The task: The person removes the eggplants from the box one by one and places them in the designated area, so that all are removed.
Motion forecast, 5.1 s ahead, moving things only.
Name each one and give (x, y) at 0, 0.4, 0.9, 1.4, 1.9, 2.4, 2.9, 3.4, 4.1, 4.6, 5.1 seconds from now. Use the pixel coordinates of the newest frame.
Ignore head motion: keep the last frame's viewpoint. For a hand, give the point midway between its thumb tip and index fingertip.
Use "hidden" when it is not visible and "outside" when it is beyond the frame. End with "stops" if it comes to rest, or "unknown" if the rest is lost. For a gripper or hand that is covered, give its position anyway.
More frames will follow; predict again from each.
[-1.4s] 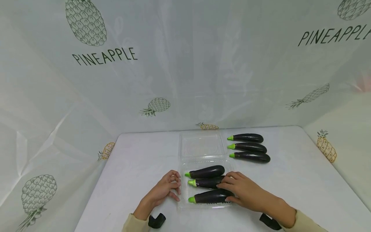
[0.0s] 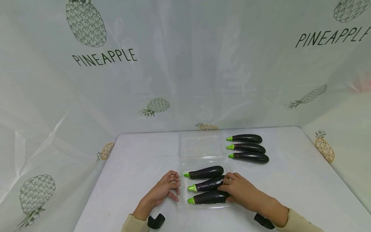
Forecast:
dark purple eggplant with green stem: (210, 198) (209, 197) (210, 197) (212, 193) (228, 175) (244, 163) (253, 161) (255, 161) (253, 165) stops
right hand: (224, 200) (225, 201) (224, 199) (228, 193) (245, 177) (259, 167) (270, 165) (273, 166) (269, 169) (269, 169) (264, 170)

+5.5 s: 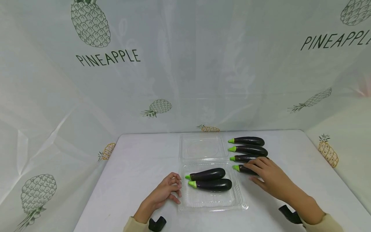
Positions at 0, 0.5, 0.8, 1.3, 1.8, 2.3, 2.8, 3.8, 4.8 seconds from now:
dark purple eggplant with green stem: (212, 184) (212, 184) (212, 184) (211, 185) (211, 186) (211, 188) (223, 179) (250, 171) (266, 178)
right hand: (250, 175) (230, 188) (225, 192) (223, 193) (223, 193) (224, 192) (238, 184) (266, 177) (282, 184)

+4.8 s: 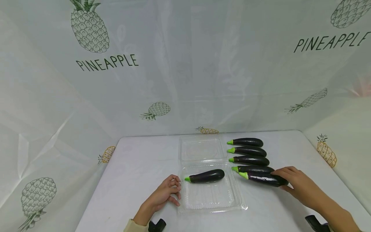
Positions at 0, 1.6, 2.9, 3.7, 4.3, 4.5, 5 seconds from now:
dark purple eggplant with green stem: (264, 179) (256, 183) stops
right hand: (280, 184) (271, 187) (224, 181) (216, 183) (217, 185) (217, 186) (221, 182)

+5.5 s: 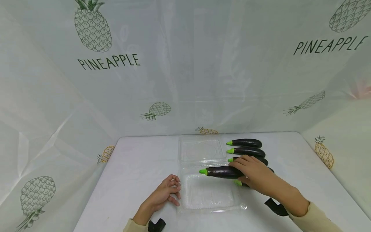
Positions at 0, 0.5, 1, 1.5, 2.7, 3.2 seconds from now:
dark purple eggplant with green stem: (223, 172) (247, 173) (262, 183) (268, 191) (260, 196) hidden
right hand: (237, 175) (260, 178) (277, 189) (282, 198) (275, 201) unknown

